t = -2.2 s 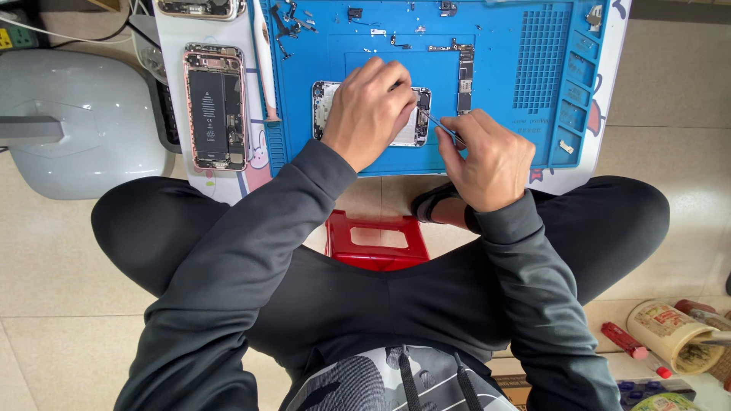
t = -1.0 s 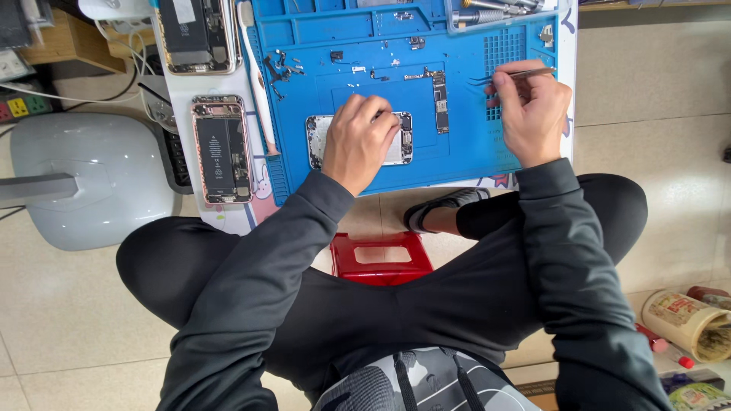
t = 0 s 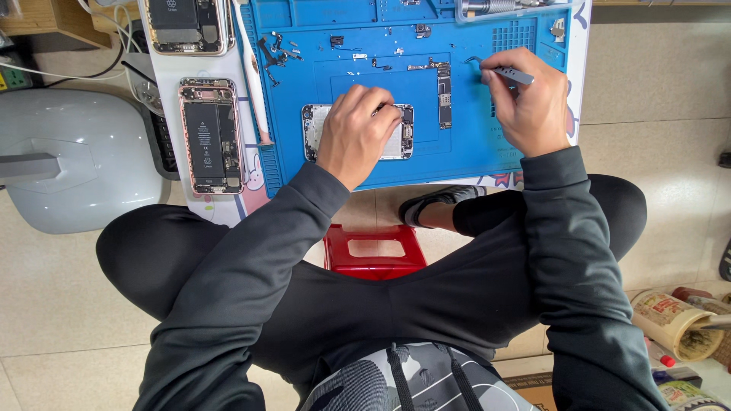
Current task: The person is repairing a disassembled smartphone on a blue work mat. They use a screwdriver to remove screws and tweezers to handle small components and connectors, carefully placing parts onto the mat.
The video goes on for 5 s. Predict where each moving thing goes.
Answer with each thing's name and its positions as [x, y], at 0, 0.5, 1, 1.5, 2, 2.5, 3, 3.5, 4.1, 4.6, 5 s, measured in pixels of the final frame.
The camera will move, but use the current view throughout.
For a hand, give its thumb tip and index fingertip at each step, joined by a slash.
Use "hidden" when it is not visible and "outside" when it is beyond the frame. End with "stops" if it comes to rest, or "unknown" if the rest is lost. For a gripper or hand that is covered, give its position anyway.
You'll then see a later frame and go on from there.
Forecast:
curved metal tweezers: [507, 73] [502, 73] [494, 74] [490, 81] [488, 85] [487, 90] [486, 91] [489, 102] [436, 138] [430, 139] [424, 141]
right hand: [488, 70]/[486, 64] [483, 68]/[484, 64] [481, 69]/[481, 64] [481, 72]/[480, 67] [482, 74]/[478, 70] [481, 75]/[478, 72] [480, 77]/[478, 74] [483, 88]/[484, 85] [430, 130]/[428, 130] [426, 129]/[426, 128] [421, 133]/[422, 130]

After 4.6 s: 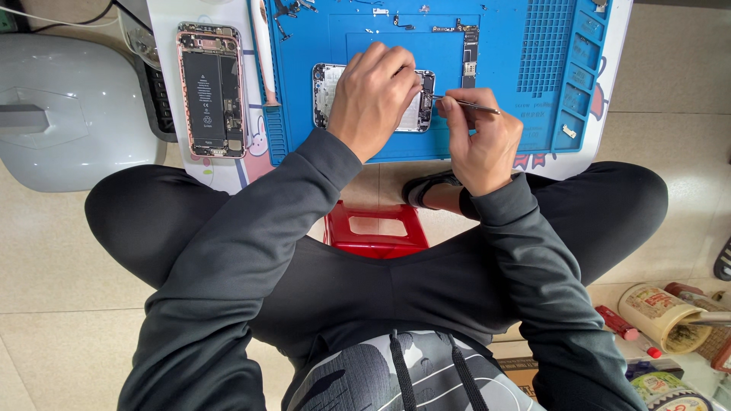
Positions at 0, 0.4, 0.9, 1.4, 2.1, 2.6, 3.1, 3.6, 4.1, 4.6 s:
curved metal tweezers: [466, 104] [459, 107] [459, 108] [459, 107] [523, 114] [520, 76] stops
silver precision screwdriver: hidden hidden hidden hidden hidden hidden hidden [499, 57] [483, 62] [463, 71]
right hand: [449, 100]/[448, 98] [442, 104]/[444, 101] [445, 104]/[446, 102] [444, 102]/[445, 101] [522, 109]/[515, 99] [591, 8]/[584, 3] unknown

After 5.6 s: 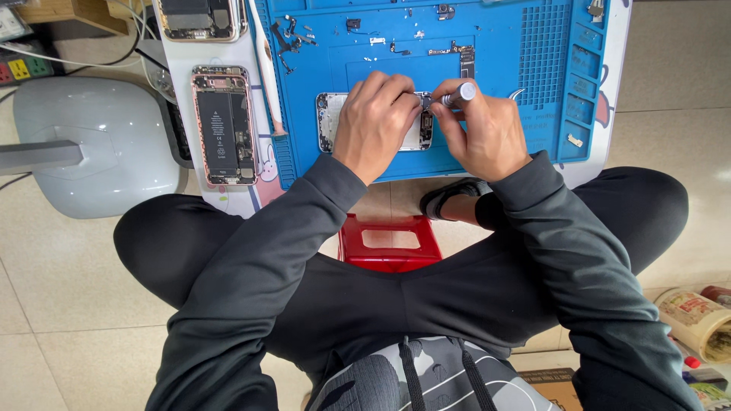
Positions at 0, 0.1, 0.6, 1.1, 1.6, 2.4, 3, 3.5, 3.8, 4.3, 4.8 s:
silver precision screwdriver: [452, 97] [450, 102] [448, 108] [438, 104] [440, 102] [433, 110] [427, 111] [431, 114] [430, 111] [439, 111] [427, 110]
left hand: [416, 104]/[411, 106] [416, 104]/[411, 107] [420, 103]/[413, 107] [419, 104]/[412, 108] [417, 103]/[409, 107] [417, 104]/[411, 103] [401, 111]/[407, 112] [399, 125]/[415, 113] [389, 126]/[416, 110] stops
right hand: [438, 108]/[440, 95] [436, 109]/[438, 96] [429, 109]/[437, 100] [437, 106]/[436, 103] [435, 99]/[437, 89] [427, 104]/[437, 102] [425, 101]/[444, 109] [426, 104]/[447, 113] [423, 106]/[445, 109] [429, 102]/[454, 110] [422, 109]/[445, 105]

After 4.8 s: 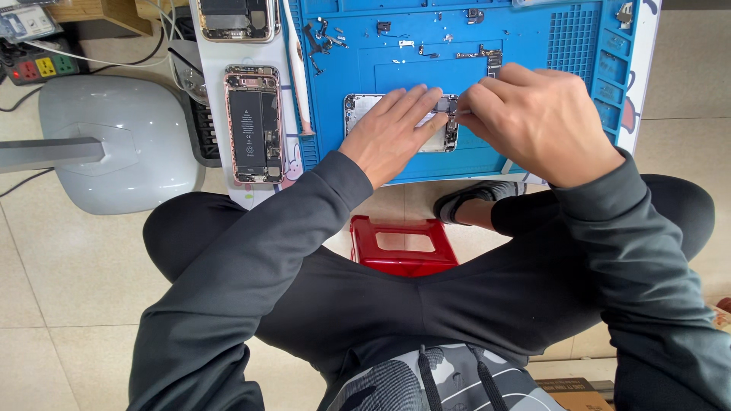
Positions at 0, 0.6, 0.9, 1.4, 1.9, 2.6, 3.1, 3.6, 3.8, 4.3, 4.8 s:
left hand: [414, 133]/[444, 113] [412, 132]/[443, 113] [413, 132]/[443, 114] [418, 128]/[444, 114] [417, 128]/[443, 113] [416, 128]/[441, 112] [414, 129]/[441, 113] [414, 130]/[438, 114] [416, 132]/[438, 114] [429, 119]/[423, 123] [432, 114]/[420, 125]

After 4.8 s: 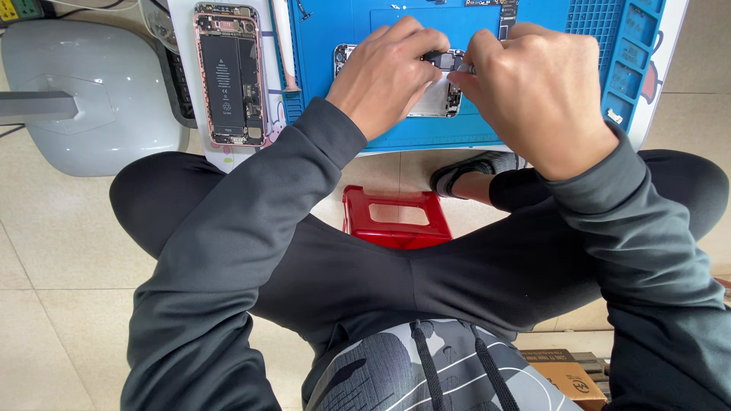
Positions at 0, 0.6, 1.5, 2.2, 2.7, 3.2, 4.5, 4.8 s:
silver precision screwdriver: [466, 67] [465, 69] [463, 70] [522, 60] [462, 78] [461, 78] [455, 86] [447, 94]
left hand: [434, 71]/[420, 84] [432, 72]/[422, 84] [437, 70]/[426, 79] [440, 67]/[447, 59] [432, 68]/[424, 54] [415, 56]/[417, 62] [428, 71]/[423, 73] [426, 71]/[423, 72]
right hand: [460, 78]/[499, 72] [457, 79]/[506, 78] [459, 66]/[493, 74] [511, 55]/[491, 58] [449, 64]/[452, 64] [457, 59]/[451, 59] [460, 62]/[454, 63] [457, 60]/[447, 59]

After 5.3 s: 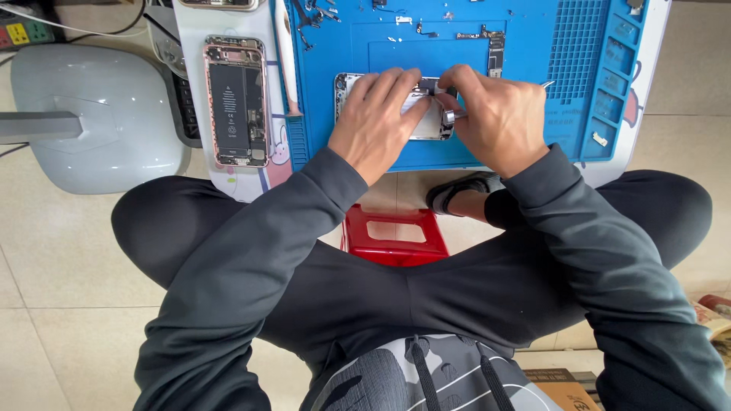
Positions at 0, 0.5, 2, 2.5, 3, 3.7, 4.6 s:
silver precision screwdriver: [450, 116] [455, 107] [496, 44] hidden hidden outside outside
left hand: [410, 105]/[424, 98] [419, 129]/[405, 113] [394, 87]/[421, 83] [409, 133]/[434, 89] [426, 141]/[428, 93] stops
right hand: [464, 83]/[450, 92] [452, 84]/[456, 87] [472, 56]/[460, 60] unknown

